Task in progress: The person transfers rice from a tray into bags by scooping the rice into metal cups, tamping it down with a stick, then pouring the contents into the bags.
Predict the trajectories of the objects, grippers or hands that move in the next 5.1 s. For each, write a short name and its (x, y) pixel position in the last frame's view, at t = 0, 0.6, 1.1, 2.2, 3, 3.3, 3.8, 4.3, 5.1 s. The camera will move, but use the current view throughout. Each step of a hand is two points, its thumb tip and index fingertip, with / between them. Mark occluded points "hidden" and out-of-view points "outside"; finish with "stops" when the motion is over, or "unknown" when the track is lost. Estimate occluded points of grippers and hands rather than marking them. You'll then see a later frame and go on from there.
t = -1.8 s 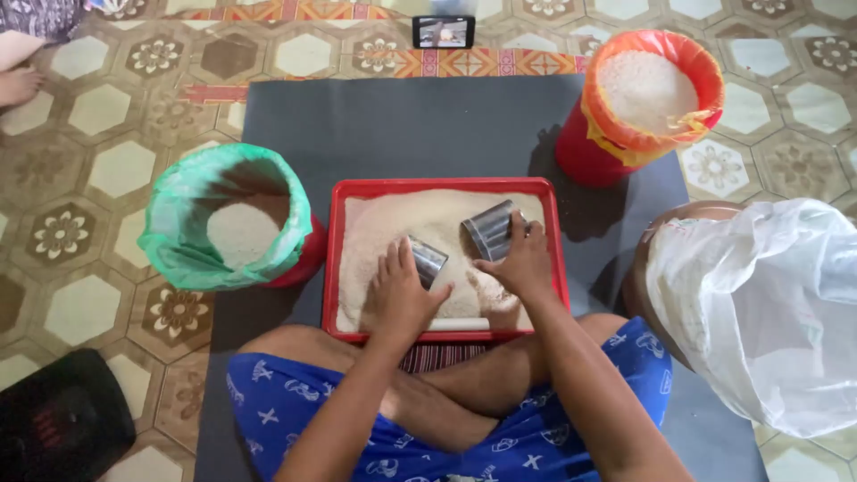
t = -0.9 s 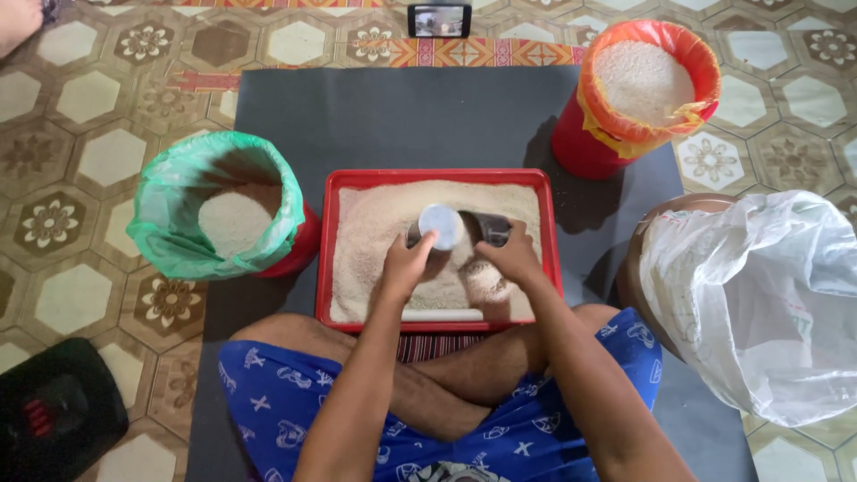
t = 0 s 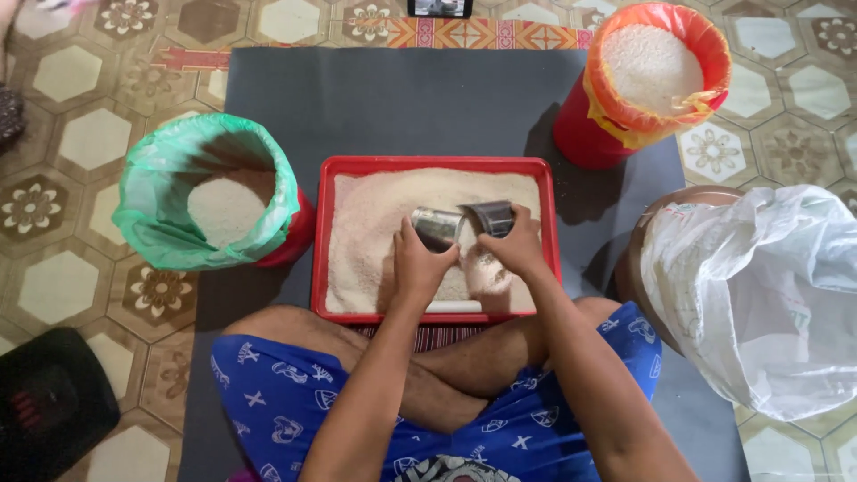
large steel mug: (490, 220) (505, 193) (477, 184) (465, 188) (536, 162) (542, 162) (545, 159) (547, 161) (520, 212)
white stick: (442, 307) (442, 307) (442, 307) (445, 303) (434, 229) (419, 197) (452, 231) (432, 210) (461, 297)
left hand: (457, 253)/(409, 217) (432, 253)/(452, 231) (443, 256)/(450, 247) (436, 311)/(437, 292) (422, 253)/(420, 232) (414, 219)/(407, 200) (428, 250)/(434, 231) (414, 225)/(418, 205) (439, 295)/(451, 289)
right hand: (476, 239)/(514, 206) (510, 215)/(547, 182) (466, 227)/(516, 167) (457, 235)/(491, 180) (510, 209)/(568, 160) (517, 205)/(575, 158) (515, 199)/(581, 156) (518, 199)/(583, 158) (509, 230)/(542, 194)

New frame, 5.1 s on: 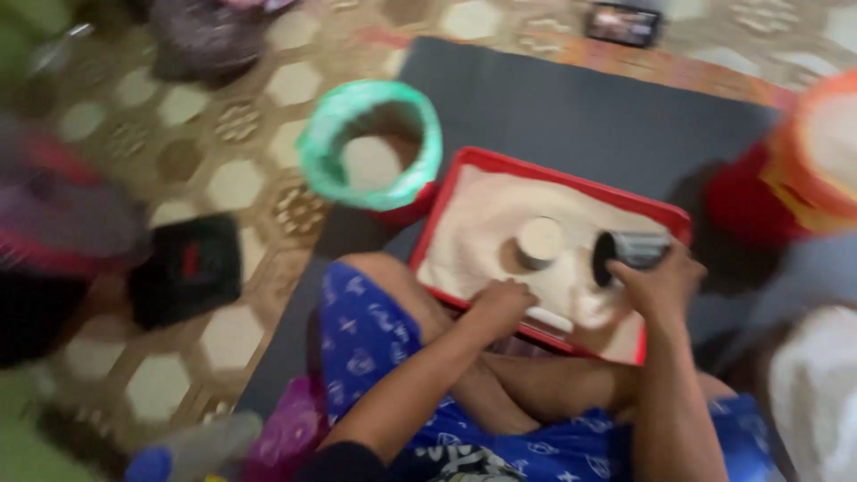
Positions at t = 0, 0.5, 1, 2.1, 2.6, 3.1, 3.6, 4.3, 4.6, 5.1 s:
small metal tin can: (538, 244) (538, 244) (536, 241) (371, 132) (375, 134) (493, 193) (495, 262) (529, 250) (506, 241) (521, 252)
large steel mug: (632, 256) (622, 267) (613, 266) (617, 262) (617, 262) (623, 258) (642, 240) (583, 252) (630, 249) (580, 248)
left hand: (516, 307)/(530, 307) (541, 288)/(528, 256) (558, 263)/(521, 215) (347, 94)/(349, 114) (365, 94)/(331, 108) (499, 165)/(463, 154) (503, 245)/(470, 235) (533, 257)/(511, 240) (523, 252)/(481, 224) (546, 277)/(504, 227)
right hand: (613, 270)/(664, 245) (593, 275)/(655, 256) (583, 274)/(643, 248) (587, 272)/(648, 246) (587, 272)/(647, 246) (593, 272)/(655, 243) (608, 259)/(685, 229) (569, 277)/(617, 238) (607, 263)/(673, 250) (559, 276)/(617, 234)

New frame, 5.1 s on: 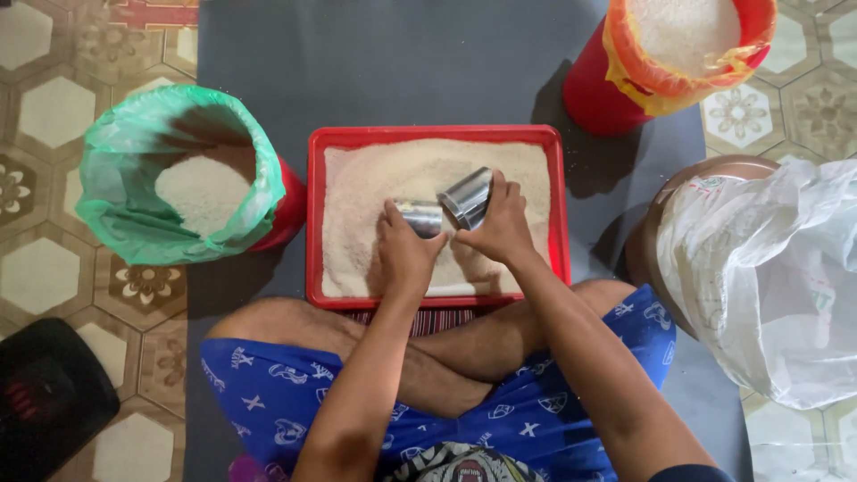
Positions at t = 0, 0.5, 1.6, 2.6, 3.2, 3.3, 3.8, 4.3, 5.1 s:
small metal tin can: (416, 220) (430, 205) (432, 212) stops
large steel mug: (469, 198) (503, 186) (475, 168) (460, 168) (525, 148) (532, 150) (540, 153) (538, 162) (523, 176)
white stick: (442, 289) (442, 289) (442, 289) (442, 289) (448, 285) (449, 286) (450, 286) (452, 255) (406, 195)
left hand: (447, 239)/(388, 203) (426, 214)/(427, 193) (441, 240)/(437, 240) (438, 250)/(433, 243) (441, 296)/(434, 276) (428, 292)/(429, 275) (421, 274)/(427, 270) (418, 261)/(427, 260) (405, 226)/(397, 216)
right hand: (458, 235)/(498, 171) (520, 193)/(517, 192) (465, 216)/(525, 140) (460, 223)/(493, 148) (506, 195)/(567, 127) (512, 191)/(577, 129) (510, 190)/(581, 138) (515, 192)/(578, 139) (502, 207)/(563, 147)

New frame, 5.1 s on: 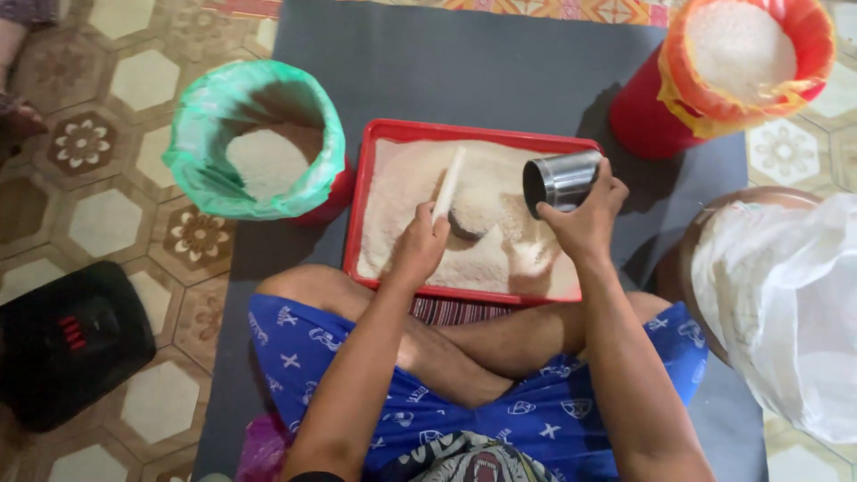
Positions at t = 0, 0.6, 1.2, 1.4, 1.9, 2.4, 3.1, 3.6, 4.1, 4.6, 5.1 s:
small metal tin can: (473, 216) (473, 216) (473, 216) (473, 216) (473, 216) (473, 216) (475, 205) (448, 156) (257, 97) (251, 109) (304, 117)
white stick: (449, 187) (472, 204) (458, 189) (476, 210) (488, 248) (482, 276) stops
left hand: (441, 218)/(433, 208) (457, 234)/(449, 229) (449, 224)/(441, 223) (459, 235)/(450, 236) (465, 259)/(456, 254) (462, 255)/(445, 247) (498, 225)/(458, 176) (482, 169)/(420, 119) (227, 86)/(217, 79) (210, 102)/(219, 94) (288, 88)/(245, 94)

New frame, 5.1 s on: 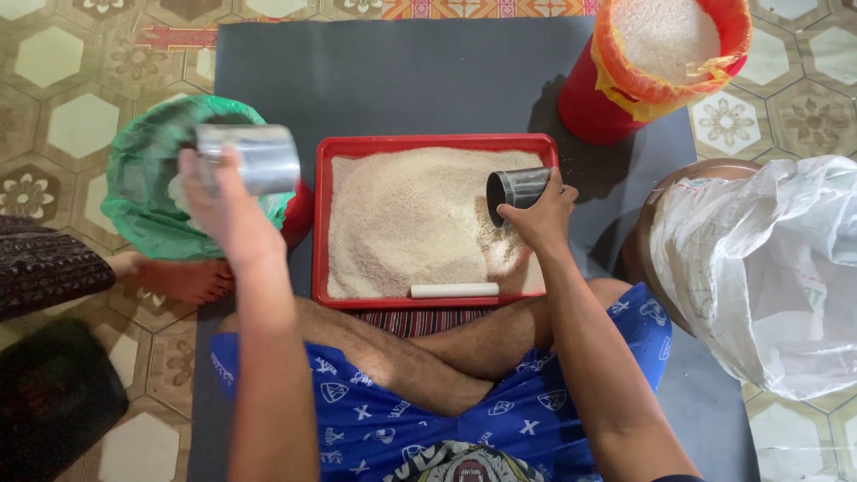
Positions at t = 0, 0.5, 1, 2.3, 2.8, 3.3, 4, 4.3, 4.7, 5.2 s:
small metal tin can: (249, 159) (394, 233) (403, 235) (393, 229) (441, 208) (420, 221) (437, 218) stops
large steel mug: (520, 193) (526, 200) (515, 217) (502, 195) (484, 207) (505, 179) (484, 171) (477, 173) (474, 176) (464, 177)
left hand: (227, 134)/(187, 143) (394, 215)/(358, 218) (416, 262)/(378, 215) (413, 253)/(362, 219) (469, 228)/(406, 195) (430, 247)/(432, 239) (440, 263)/(440, 233) (438, 266)/(440, 237) (435, 260)/(440, 237) (435, 259)/(435, 246)
right hand: (499, 208)/(556, 170) (498, 221)/(554, 176) (487, 243)/(537, 197) (480, 226)/(516, 176) (483, 218)/(507, 187) (507, 197)/(541, 166) (469, 210)/(520, 145) (467, 218)/(512, 150) (463, 223)/(502, 154) (457, 229)/(484, 163)

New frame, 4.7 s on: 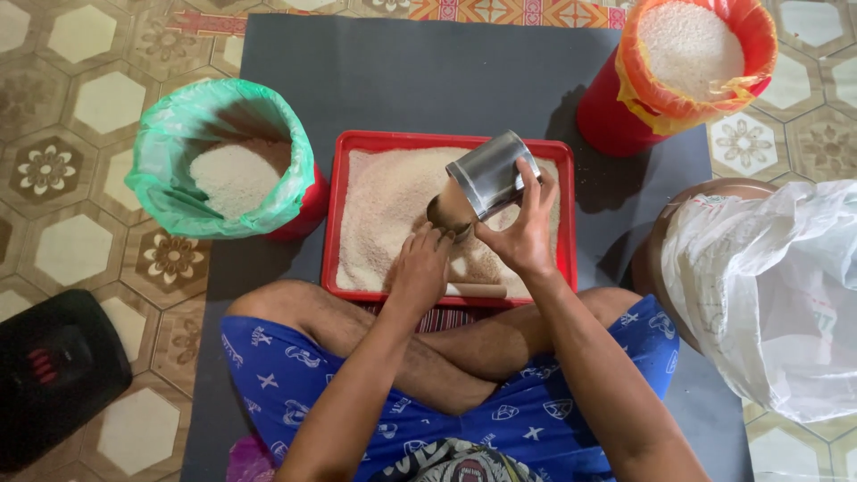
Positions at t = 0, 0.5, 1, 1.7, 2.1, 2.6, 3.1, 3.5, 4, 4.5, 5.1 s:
small metal tin can: (450, 218) (448, 217) (447, 214) (451, 217) (451, 217) (451, 217) (451, 217) (451, 217) (451, 217) (447, 221) (389, 175)
large steel mug: (491, 175) (481, 176) (515, 162) (543, 173) (547, 171) (548, 172) (547, 172) (549, 172) (546, 174) (513, 208) (511, 205)
white stick: (467, 289) (467, 289) (467, 289) (461, 289) (467, 247) (434, 192) (472, 227) (443, 190) (466, 260) (452, 280) (452, 280)
left hand: (445, 257)/(451, 235) (445, 256)/(446, 243) (443, 254)/(451, 231) (442, 301)/(443, 284) (449, 267)/(447, 249) (424, 218)/(418, 202) (444, 255)/(444, 233) (427, 220)/(423, 197) (433, 275)/(445, 256) (466, 246)/(417, 206) (416, 183)/(349, 151)
right hand: (476, 222)/(521, 156) (470, 227)/(503, 163) (497, 206)/(534, 148) (515, 209)/(568, 153) (518, 204)/(574, 152) (520, 202)/(578, 152) (519, 201)/(577, 152) (520, 201)/(578, 152) (518, 202)/(576, 154) (494, 236)/(533, 184) (490, 234)/(531, 183)

